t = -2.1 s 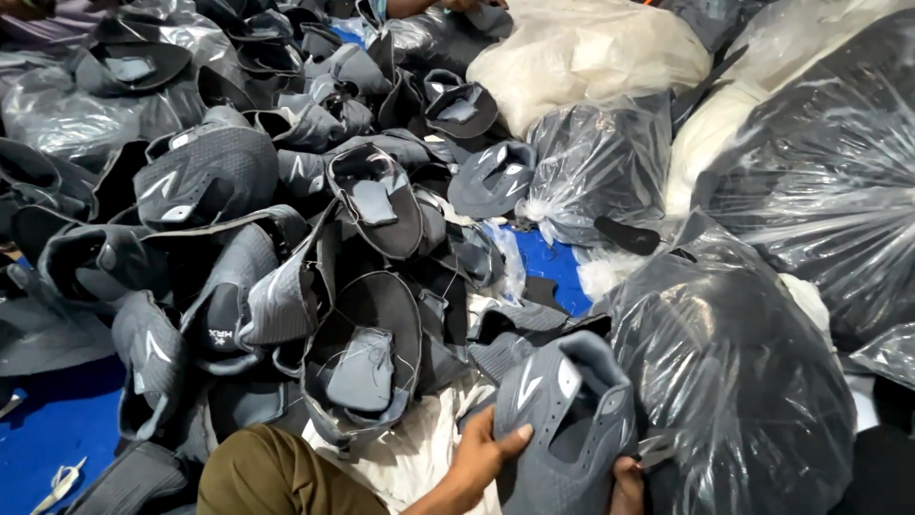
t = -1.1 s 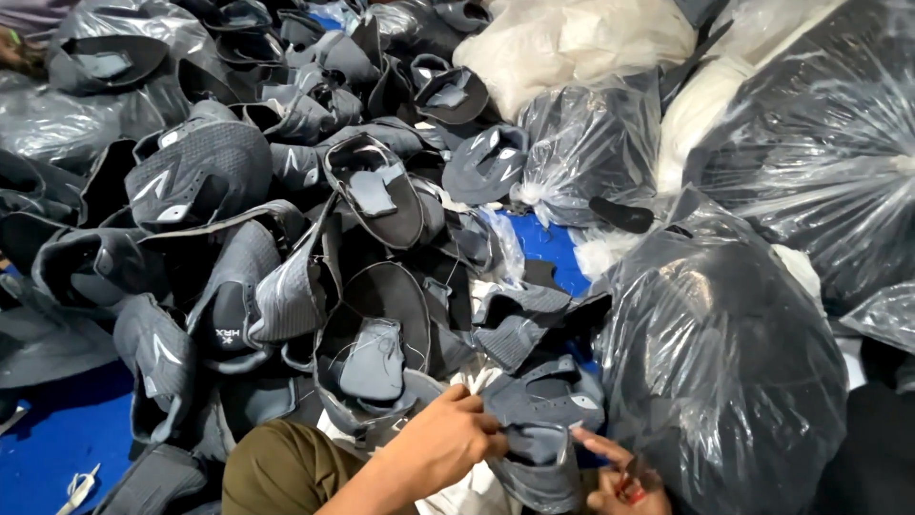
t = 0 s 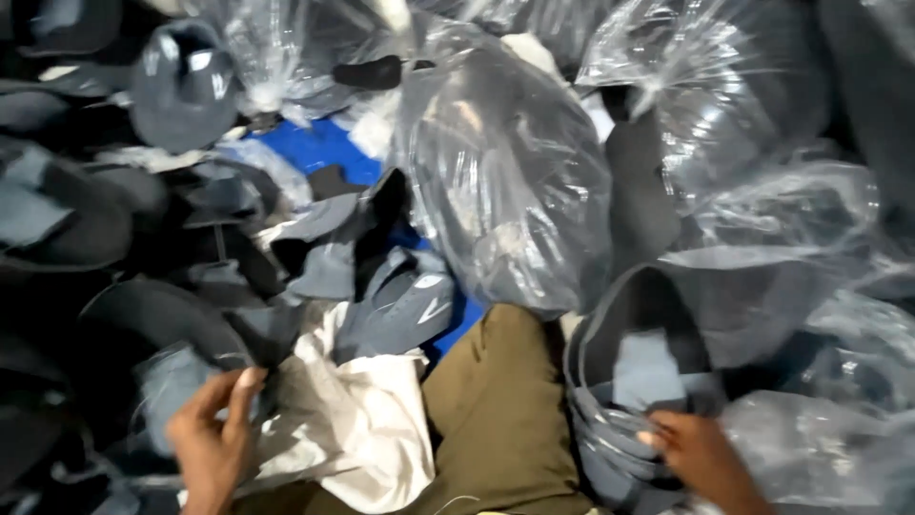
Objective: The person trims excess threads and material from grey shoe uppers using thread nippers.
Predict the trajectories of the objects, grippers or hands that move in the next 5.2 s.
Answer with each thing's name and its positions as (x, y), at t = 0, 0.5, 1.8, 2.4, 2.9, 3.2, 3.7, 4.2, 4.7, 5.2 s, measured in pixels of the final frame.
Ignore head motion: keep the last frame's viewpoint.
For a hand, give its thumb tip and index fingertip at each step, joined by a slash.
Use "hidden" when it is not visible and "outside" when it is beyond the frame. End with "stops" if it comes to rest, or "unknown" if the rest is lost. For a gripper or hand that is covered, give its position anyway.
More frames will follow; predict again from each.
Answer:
grey shoe upper: (640, 379) (616, 331) hidden hidden hidden hidden hidden hidden hidden hidden
grey shoe upper: (396, 305) (396, 305) (371, 318) (361, 289) (364, 294) (361, 300) (410, 226) (385, 254) (373, 265) (376, 278)
grey shoe upper: (329, 243) (329, 243) (348, 239) (267, 192) outside outside outside stops
grey shoe upper: (164, 375) (164, 375) (164, 375) (164, 375) (164, 375) (164, 375) (142, 419) (148, 425) (131, 422) (68, 434)
red-handled thread nippers: hidden (439, 295) (420, 278) (423, 268) (420, 266) (417, 271) (450, 258) (446, 263) (423, 258) (429, 262)
left hand: (250, 375)/(252, 374) (269, 420)/(257, 402) (337, 268)/(270, 200) (179, 202)/(171, 202) outside outside (252, 366)/(192, 316) (237, 374)/(216, 316) (190, 366)/(172, 324) (77, 448)/(94, 399)
right hand: (651, 431)/(659, 427) (427, 307)/(426, 297) (399, 295)/(405, 285) (400, 278)/(408, 273) (397, 279)/(401, 262) (396, 287)/(401, 270) (430, 257)/(442, 241) (422, 268)/(435, 261) (409, 263)/(415, 258) (411, 267)/(417, 261)

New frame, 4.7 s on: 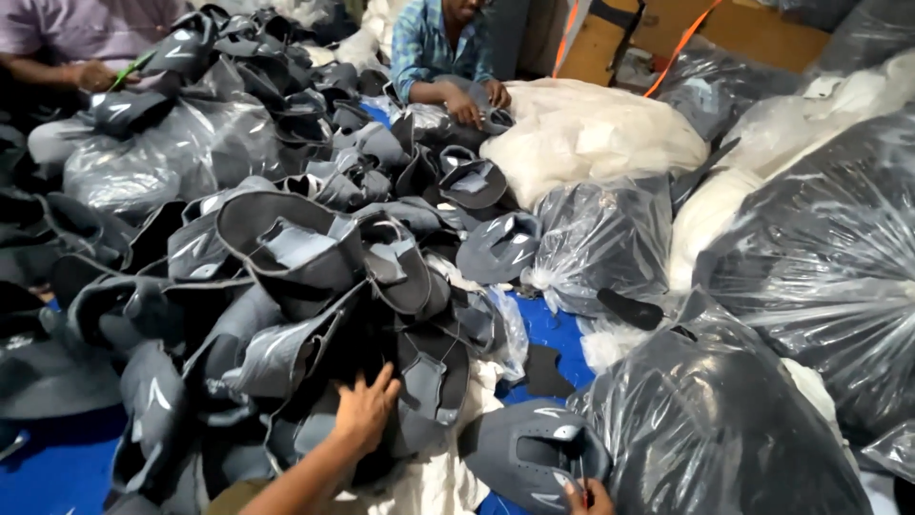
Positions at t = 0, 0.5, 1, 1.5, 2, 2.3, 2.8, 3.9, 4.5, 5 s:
grey shoe upper: (535, 455) (533, 470) (534, 476) (586, 470) outside (482, 444) (480, 418) (471, 410) (474, 405) (471, 400)
grey shoe upper: (326, 422) (308, 401) (282, 445) (264, 458) (297, 442) stops
red-handled thread nippers: (583, 489) (590, 501) (584, 502) outside outside (635, 514) (564, 486) (533, 458) (513, 445) (508, 442)
left hand: (378, 416)/(394, 381) (301, 412)/(330, 391) (309, 473)/(340, 432) (327, 483)/(336, 434) (484, 494)/(507, 481) (453, 431)/(468, 412) (448, 435)/(468, 413) (444, 435)/(463, 402) stops
right hand: (568, 482)/(575, 483) (571, 489)/(579, 489) (565, 496)/(571, 496) outside outside (599, 496)/(593, 483) (537, 478)/(554, 465) (517, 461)/(530, 436) (498, 449)/(508, 424) (491, 450)/(501, 424)

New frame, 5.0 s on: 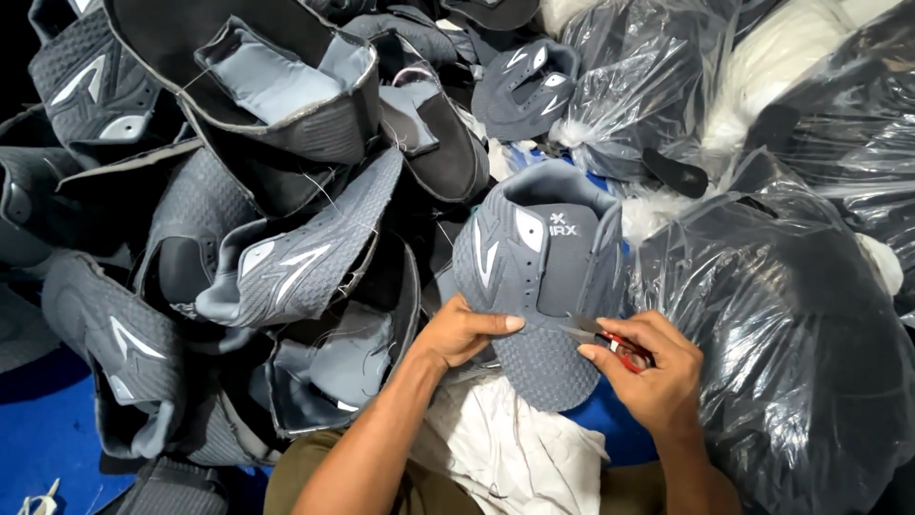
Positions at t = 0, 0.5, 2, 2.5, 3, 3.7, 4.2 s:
grey shoe upper: (540, 283) (539, 276) (545, 285) (540, 279) (536, 274) (531, 281) (522, 282)
red-handled thread nippers: (612, 342) (604, 337) (614, 336) (601, 329) (589, 355) (590, 336) (584, 332)
left hand: (515, 324)/(528, 288) (514, 319)/(525, 282) (522, 308)/(525, 274) (518, 303)/(521, 275) (517, 300)/(521, 275) (527, 314)/(527, 284) (531, 315)/(527, 284)
right hand: (585, 349)/(603, 321) (584, 336)/(602, 318) (593, 339)/(612, 317) (581, 333)/(596, 316) (571, 356)/(583, 336) (566, 336)/(588, 320) (568, 336)/(575, 327)

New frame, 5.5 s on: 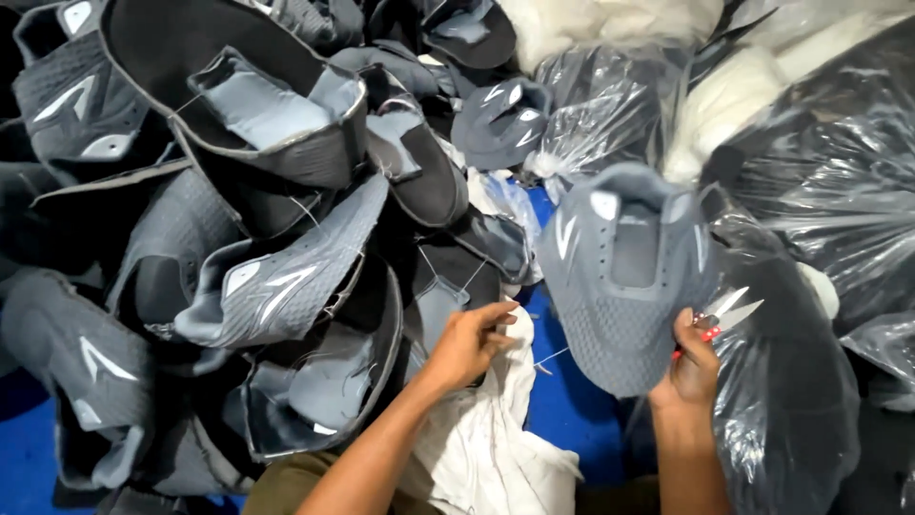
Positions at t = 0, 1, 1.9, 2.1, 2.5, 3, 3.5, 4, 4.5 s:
grey shoe upper: (626, 275) (671, 270) (554, 313) (547, 309) (563, 321) (534, 299) (529, 284) (537, 290) (535, 277)
red-handled thread nippers: (715, 320) (748, 335) (642, 364) (630, 365) (646, 383) (619, 360) (568, 292) (571, 304) (551, 323)
left hand: (503, 345)/(515, 305) (491, 294)/(493, 300) (517, 316)/(521, 291) (515, 318)/(517, 291) (504, 303)/(521, 291) (519, 316)/(529, 318) (526, 325)/(536, 308) (527, 325)/(542, 315) (521, 321)/(542, 314)
right hand: (681, 312)/(673, 288) (727, 316)/(716, 283) (627, 353)/(623, 362) (642, 355)/(623, 353) (606, 385)/(626, 393) (595, 336)/(595, 322) (530, 287)/(534, 267) (547, 288)/(550, 290) (547, 306)/(540, 299)

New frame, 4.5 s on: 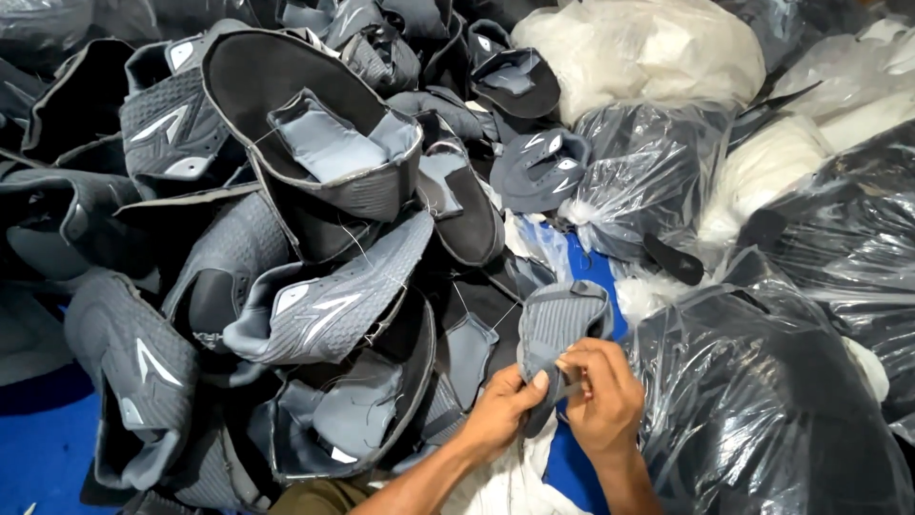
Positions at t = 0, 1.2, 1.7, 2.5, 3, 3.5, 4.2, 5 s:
grey shoe upper: (560, 333) (547, 341) (561, 337) (582, 348) (578, 355) (573, 360) (581, 357) (553, 329)
red-handled thread nippers: (578, 382) (630, 424) (598, 380) (622, 410) (593, 418) (596, 419) (607, 392) (596, 393)
left hand: (545, 376)/(565, 371) (527, 360)/(548, 351) (552, 390)/(564, 382) (564, 399)/(575, 399) (559, 403)/(572, 399) (557, 401)/(570, 401) (563, 404)/(573, 406) (537, 369)/(555, 361)
right hand: (574, 364)/(568, 357) (595, 429)/(596, 405) (573, 370)/(587, 362) (593, 398)/(602, 373) (595, 403)/(583, 386) (576, 391)/(587, 389) (591, 373)/(599, 380) (578, 395)/(590, 386)

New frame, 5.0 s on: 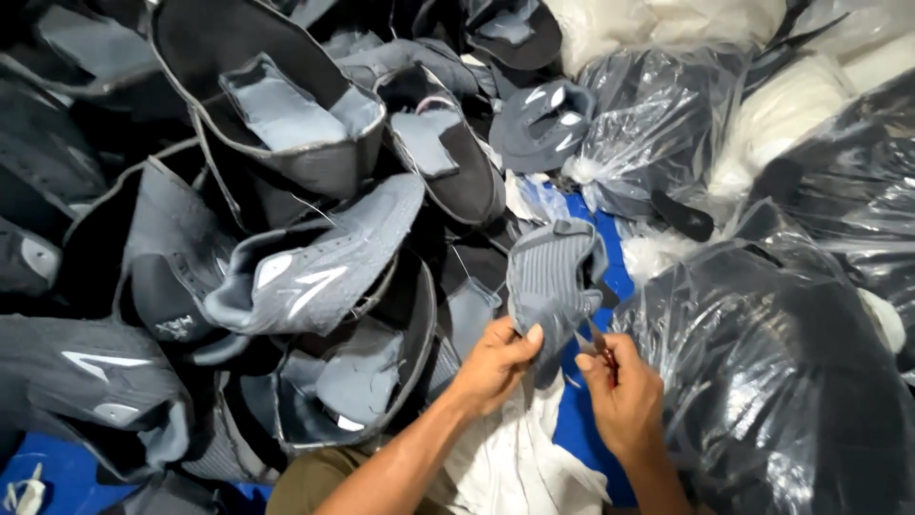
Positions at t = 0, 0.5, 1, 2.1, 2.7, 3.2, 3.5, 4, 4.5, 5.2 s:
grey shoe upper: (555, 289) (555, 283) (557, 287) (604, 338) (622, 343) (582, 334) (689, 325) (592, 345) (571, 398) (566, 371)
red-handled thread nippers: (602, 352) (593, 334) (599, 346) (652, 410) (668, 423) (604, 429) (763, 443) (686, 432) (674, 400) (559, 296)
left hand: (539, 330)/(558, 322) (552, 339)/(565, 332) (554, 339)/(568, 332) (575, 366)/(575, 391) (513, 306)/(519, 307) (532, 317)/(542, 321) (495, 294)/(509, 298) (505, 293)/(521, 292) (530, 327)/(542, 334) (538, 370)/(541, 362)
right hand: (583, 355)/(596, 346) (562, 327)/(586, 335) (584, 339)/(595, 347) (604, 400)/(622, 387) (618, 411)/(635, 395) (590, 417)/(611, 392) (727, 433)/(730, 453) (690, 413)/(658, 407) (640, 391)/(652, 365) (586, 299)/(568, 273)

